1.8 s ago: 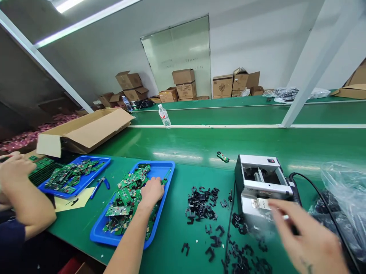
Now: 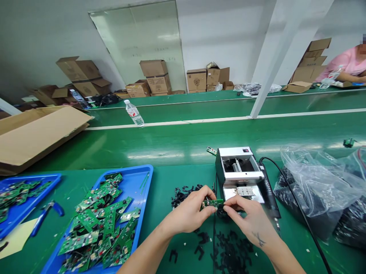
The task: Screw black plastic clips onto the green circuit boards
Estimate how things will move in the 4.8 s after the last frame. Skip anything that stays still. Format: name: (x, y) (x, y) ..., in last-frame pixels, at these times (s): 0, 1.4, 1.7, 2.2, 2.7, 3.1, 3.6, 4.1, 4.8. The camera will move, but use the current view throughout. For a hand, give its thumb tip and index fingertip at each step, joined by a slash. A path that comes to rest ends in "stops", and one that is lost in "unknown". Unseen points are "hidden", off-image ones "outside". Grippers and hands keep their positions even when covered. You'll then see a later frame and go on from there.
black electric screwdriver: (269, 192) (269, 192) (265, 178) (324, 204) (260, 189) (238, 193) (209, 174) (190, 173) (261, 187)
green circuit board: (214, 203) (226, 199) (226, 200) stops
left hand: (213, 209)/(214, 202) (217, 204)/(226, 208) (216, 204)/(226, 207) (219, 205)/(225, 208) stops
right hand: (226, 206)/(225, 210) (265, 183)/(268, 181) (257, 181)/(263, 178) outside/(314, 174) (359, 225)/(275, 190) (347, 228)/(266, 193) (333, 189)/(246, 172) (308, 191)/(239, 175) outside/(272, 185)

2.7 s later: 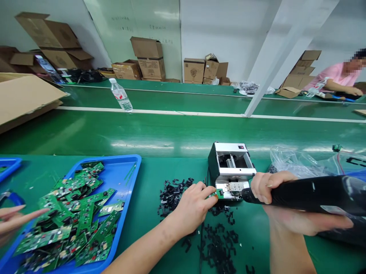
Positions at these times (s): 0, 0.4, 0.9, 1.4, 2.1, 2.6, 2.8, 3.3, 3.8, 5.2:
black electric screwdriver: hidden hidden hidden (243, 169) (298, 191) (289, 194) (292, 198) (276, 187) (276, 186) (262, 186)
green circuit board: (218, 194) (219, 194) (220, 194) (220, 194) (219, 194) (219, 195) (220, 195) (220, 195) (219, 195) (206, 190)
left hand: (208, 199)/(214, 202) (209, 201)/(214, 203) (210, 201)/(215, 203) (212, 201)/(215, 203) (210, 200)/(214, 203) (211, 201)/(214, 203) (211, 201)/(214, 203) (212, 202)/(216, 204) (212, 201)/(215, 203) (210, 195)/(207, 198)
right hand: (357, 225)/(271, 188) (345, 228)/(263, 190) (346, 192)/(248, 168) (313, 191)/(238, 171) outside/(270, 183) (358, 241)/(258, 187) outside/(261, 190) (364, 230)/(247, 182) (337, 230)/(241, 186) (246, 199)/(243, 199)

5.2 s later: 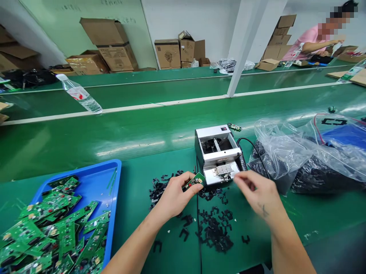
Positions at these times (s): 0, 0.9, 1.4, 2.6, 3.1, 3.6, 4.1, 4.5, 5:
black electric screwdriver: (242, 162) (242, 162) (242, 162) (244, 170) (269, 168) (295, 162) (265, 164) (265, 152) (236, 148)
green circuit board: (196, 180) (204, 196) (204, 196) (204, 179) (204, 178) (205, 179) stops
left hand: (200, 183)/(198, 187) (204, 197)/(205, 199) (204, 198)/(204, 199) (197, 186)/(207, 188) (196, 185)/(205, 188) (197, 186)/(207, 187) (199, 186)/(205, 189) stops
right hand: (236, 178)/(234, 179) (216, 197)/(217, 202) (216, 195)/(217, 200) (242, 164)/(241, 164) (261, 158)/(251, 157) outside/(258, 152) (317, 174)/(233, 163) (352, 156)/(231, 150) (286, 143)/(211, 151)

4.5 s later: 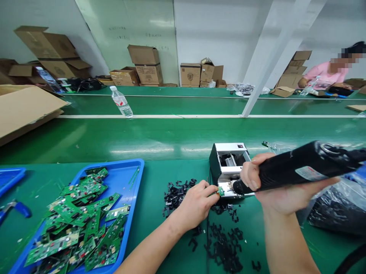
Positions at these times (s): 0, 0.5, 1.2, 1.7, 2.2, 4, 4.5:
black electric screwdriver: (285, 169) (260, 162) (287, 172) (279, 176) (278, 172) hidden hidden
green circuit board: (220, 191) (219, 192) (221, 191) (222, 191) (221, 191) (188, 153) (190, 148)
left hand: (213, 198)/(217, 201) (214, 198)/(219, 201) (213, 197)/(217, 201) (212, 197)/(218, 201) (213, 197)/(217, 202) (189, 156)/(193, 153) (144, 174)/(148, 169)
right hand: (359, 181)/(254, 164) (303, 164)/(235, 162) (344, 182)/(253, 167) (328, 190)/(251, 173) (344, 184)/(245, 168) unknown

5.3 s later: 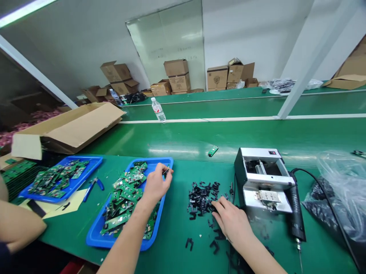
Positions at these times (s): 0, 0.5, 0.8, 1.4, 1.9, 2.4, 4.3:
green circuit board: (166, 171) (229, 189) (235, 209) (236, 209) (237, 209) (242, 209) (248, 201)
black plastic clip: hidden (229, 220) (254, 219) (244, 215) (245, 216) (246, 214) hidden
left hand: (169, 171)/(169, 171) (226, 186)/(228, 190) (238, 213)/(237, 209) (236, 209)/(236, 210) (238, 209)/(237, 210) (240, 207)/(240, 213) (239, 205)/(248, 207)
right hand: (216, 209)/(212, 205) (232, 218)/(231, 222) (257, 219)/(253, 218) (249, 217)/(249, 222) (250, 216)/(250, 223) (252, 215)/(251, 220) unknown

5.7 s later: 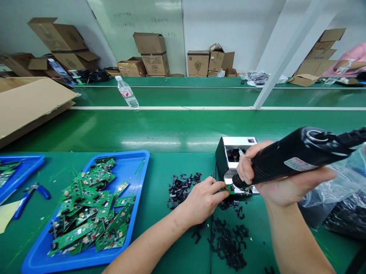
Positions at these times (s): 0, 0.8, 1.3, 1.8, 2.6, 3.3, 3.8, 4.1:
black electric screwdriver: (283, 159) (300, 174) (309, 181) (307, 182) (304, 185) (292, 181) (309, 185) (281, 189)
green circuit board: (229, 189) (230, 189) (230, 189) (229, 189) (230, 189) (230, 190) (225, 189) (213, 186)
left hand: (221, 195)/(227, 195) (223, 197)/(227, 197) (223, 196)/(226, 196) (223, 197)/(227, 196) (223, 197)/(227, 197) (225, 197)/(227, 196) (229, 196)/(227, 190) (224, 186)/(214, 185)

